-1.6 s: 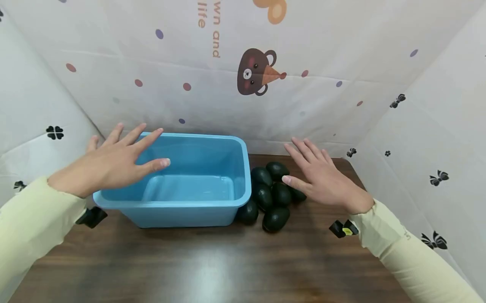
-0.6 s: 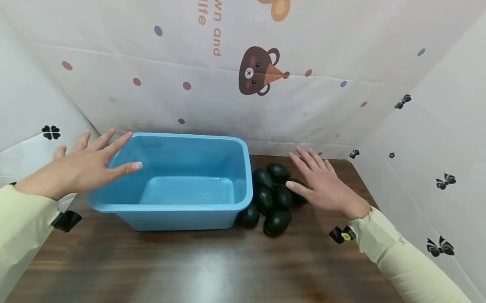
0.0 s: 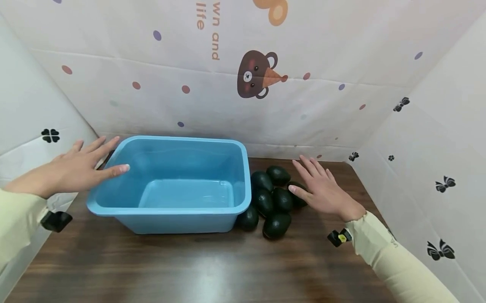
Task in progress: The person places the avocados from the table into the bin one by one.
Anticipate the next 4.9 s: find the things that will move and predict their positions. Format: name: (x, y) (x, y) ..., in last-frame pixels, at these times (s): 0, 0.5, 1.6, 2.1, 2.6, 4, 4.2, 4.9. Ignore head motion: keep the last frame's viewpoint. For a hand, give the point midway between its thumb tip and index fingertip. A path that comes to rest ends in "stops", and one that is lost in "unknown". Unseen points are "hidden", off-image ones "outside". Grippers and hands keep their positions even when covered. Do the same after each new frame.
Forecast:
dark green avocado: (297, 195) (297, 195) (297, 195) (295, 194) (294, 193) (296, 185) (295, 184) (288, 177)
left hand: (118, 152) (106, 146) (109, 163) stops
right hand: (294, 174) (295, 178) (295, 193) (295, 194) (295, 192) (295, 186) (294, 184) (284, 176)

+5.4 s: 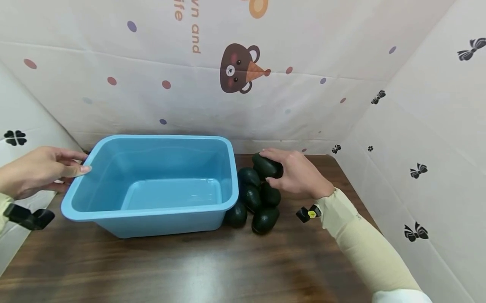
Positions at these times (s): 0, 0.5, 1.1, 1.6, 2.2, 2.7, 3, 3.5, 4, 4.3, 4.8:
dark green avocado: (268, 166) (262, 162) (252, 156) (244, 153) (233, 150) (220, 149) (209, 149) (190, 151) (175, 152) (169, 149) (157, 148)
right hand: (264, 167) (258, 163) (248, 157) (240, 154) (228, 151) (214, 151) (204, 150) (184, 153) (169, 155) (163, 152) (150, 151)

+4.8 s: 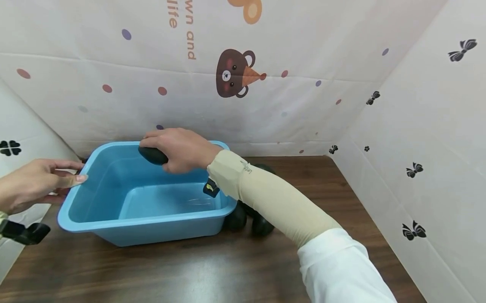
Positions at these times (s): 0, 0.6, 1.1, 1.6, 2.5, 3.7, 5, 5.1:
dark green avocado: (154, 154) (136, 154) (126, 154) (118, 152) (109, 154) (129, 204) stops
right hand: (147, 158) (128, 160) (116, 160) (107, 157) (97, 157) (124, 150) (182, 185) (186, 188)

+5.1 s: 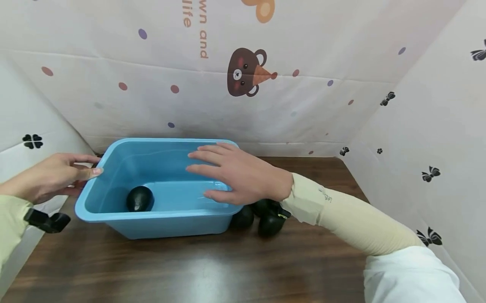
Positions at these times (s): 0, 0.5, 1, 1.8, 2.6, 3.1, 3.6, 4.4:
right hand: (196, 184) (220, 198) (243, 215) (263, 233) (266, 231) (265, 229) (267, 228) (270, 223)

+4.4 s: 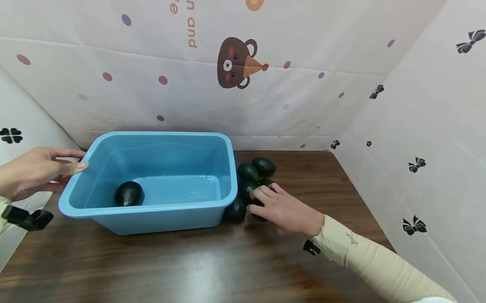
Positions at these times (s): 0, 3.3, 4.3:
dark green avocado: (260, 209) (222, 168) (201, 157)
right hand: (261, 217) (215, 178) (192, 166)

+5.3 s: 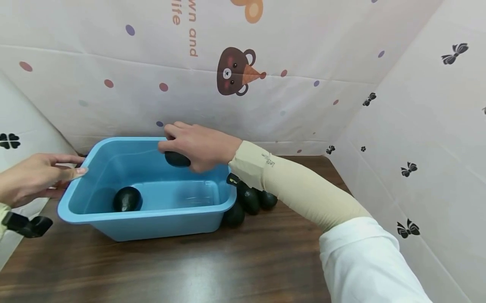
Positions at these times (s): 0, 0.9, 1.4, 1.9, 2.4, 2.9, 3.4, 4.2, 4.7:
dark green avocado: (178, 153) (159, 152) (150, 149) (141, 147) (130, 147) (127, 144) (121, 143) (115, 143) (147, 189)
right hand: (171, 161) (152, 159) (144, 157) (134, 156) (124, 154) (121, 150) (114, 149) (108, 149) (106, 144)

